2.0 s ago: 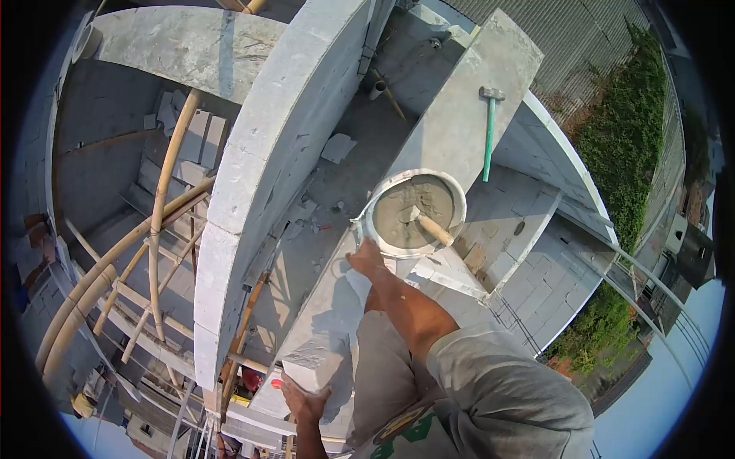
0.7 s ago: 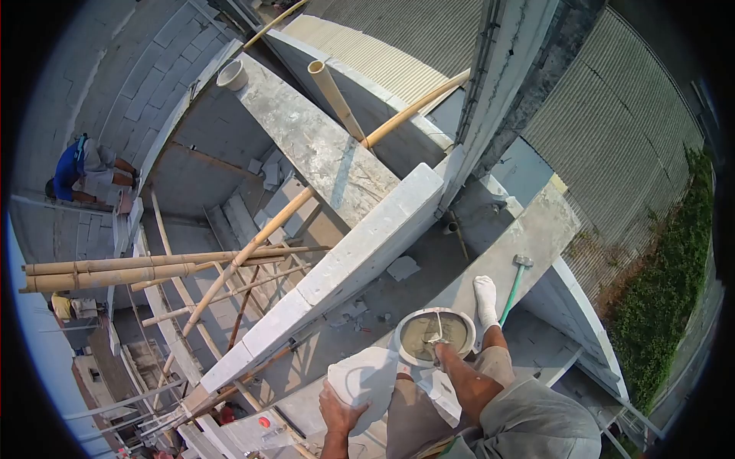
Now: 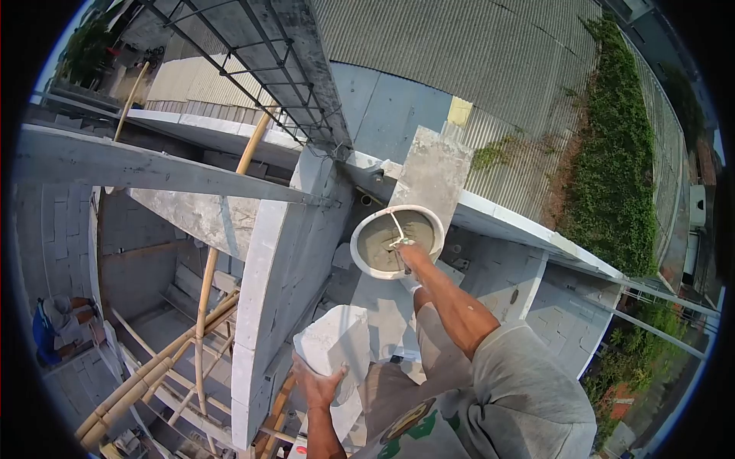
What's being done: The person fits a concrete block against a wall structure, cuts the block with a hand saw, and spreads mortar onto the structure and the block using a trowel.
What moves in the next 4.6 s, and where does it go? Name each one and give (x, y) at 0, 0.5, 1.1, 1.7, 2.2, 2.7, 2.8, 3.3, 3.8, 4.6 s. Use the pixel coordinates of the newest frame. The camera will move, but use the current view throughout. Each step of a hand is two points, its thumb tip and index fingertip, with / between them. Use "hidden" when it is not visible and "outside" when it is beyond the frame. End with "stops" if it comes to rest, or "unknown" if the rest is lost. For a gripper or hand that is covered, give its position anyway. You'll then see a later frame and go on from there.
light grey concrete block: (334, 347) (338, 342) (308, 299) (285, 285) (260, 285) (218, 256) (217, 245) (244, 178) (258, 159) (281, 154)
white mortar bucket: (397, 242) (434, 182) (435, 177) (431, 171) stops
left hand: (344, 371)/(300, 349) (348, 363)/(300, 342) (316, 322)/(265, 304) (291, 311)/(245, 286) (274, 303)/(223, 298) (221, 275)/(177, 261) (217, 263)/(177, 243) (239, 203)/(213, 170) (258, 173)/(230, 144) (283, 160)/(255, 134)
right hand: (396, 242)/(399, 254) (437, 180)/(440, 187) (436, 170)/(441, 169) (414, 172)/(425, 158) (321, 177)/(323, 169) (316, 129)/(292, 141) (309, 127)/(285, 138) (305, 126)/(285, 132) (327, 173)/(322, 178) (351, 165)/(349, 159)

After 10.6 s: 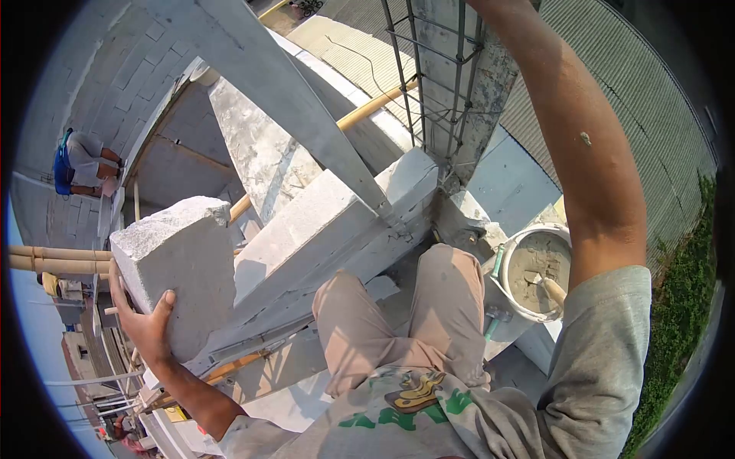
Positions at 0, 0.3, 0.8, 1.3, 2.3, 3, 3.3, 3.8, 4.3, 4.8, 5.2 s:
light grey concrete block: (178, 273) (217, 380) (297, 404) (319, 400) hidden hidden hidden hidden hidden hidden hidden
left hand: (171, 292)/(116, 260) (227, 393)/(174, 379) (315, 412)/(280, 420) (321, 405)/(288, 411) outside outside outside outside outside outside outside

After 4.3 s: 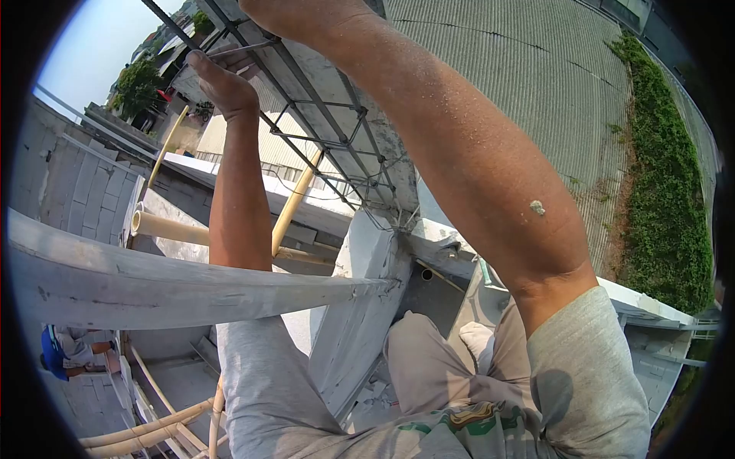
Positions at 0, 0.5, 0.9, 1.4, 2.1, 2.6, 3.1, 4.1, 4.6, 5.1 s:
left hand: (186, 59)/(234, 45) (218, 100)/(247, 87) (232, 96)/(272, 85) (228, 92)/(270, 84) (226, 92)/(264, 86) (153, 304)/(162, 275) (269, 411)/(276, 402) outside outside outside

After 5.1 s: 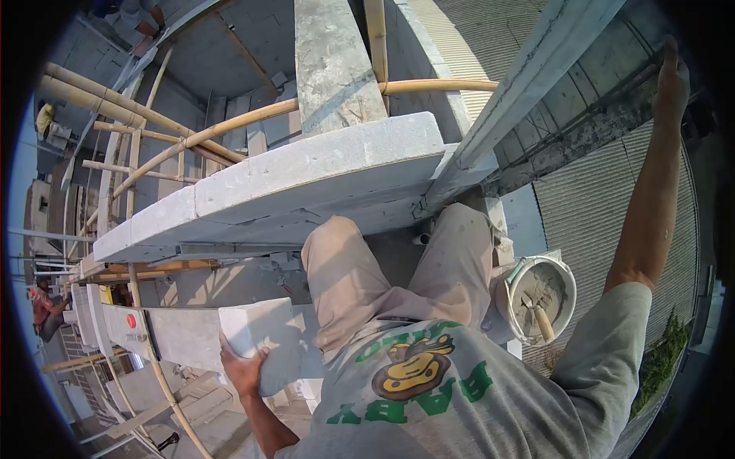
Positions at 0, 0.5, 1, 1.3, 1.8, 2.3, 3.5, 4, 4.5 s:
light grey concrete block: (260, 342) (274, 106) (481, 71) (492, 106) (491, 109) (492, 119) (480, 126) (490, 117) (493, 118)
left hand: (266, 355)/(219, 333) (241, 135)/(206, 42) (456, 75)/(465, 25) (475, 111)/(496, 65) (484, 109)/(492, 60) (488, 123)/(488, 72) stops

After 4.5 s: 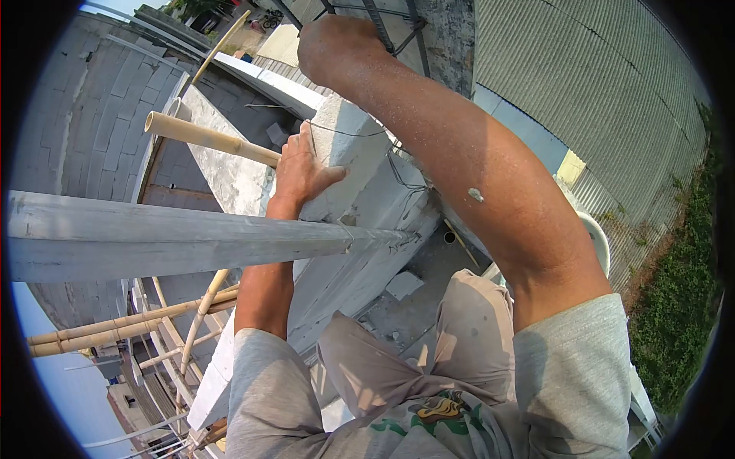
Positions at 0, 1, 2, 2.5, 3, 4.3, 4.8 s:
light grey concrete block: (345, 158) (336, 166) (271, 148) (159, 273) (238, 432) (339, 432) outside
left hand: (342, 172)/(303, 124) (338, 179)/(301, 126) (266, 167)/(230, 123) (158, 299)/(110, 261) (258, 451)/(207, 438) (356, 431)/(336, 451) outside
right hand: (314, 54)/(319, 53) (302, 78)/(307, 60) (316, 60)/(321, 55) (317, 50)/(323, 46) (315, 43)/(329, 33) (413, 14)/outside (362, 389)/(385, 357)

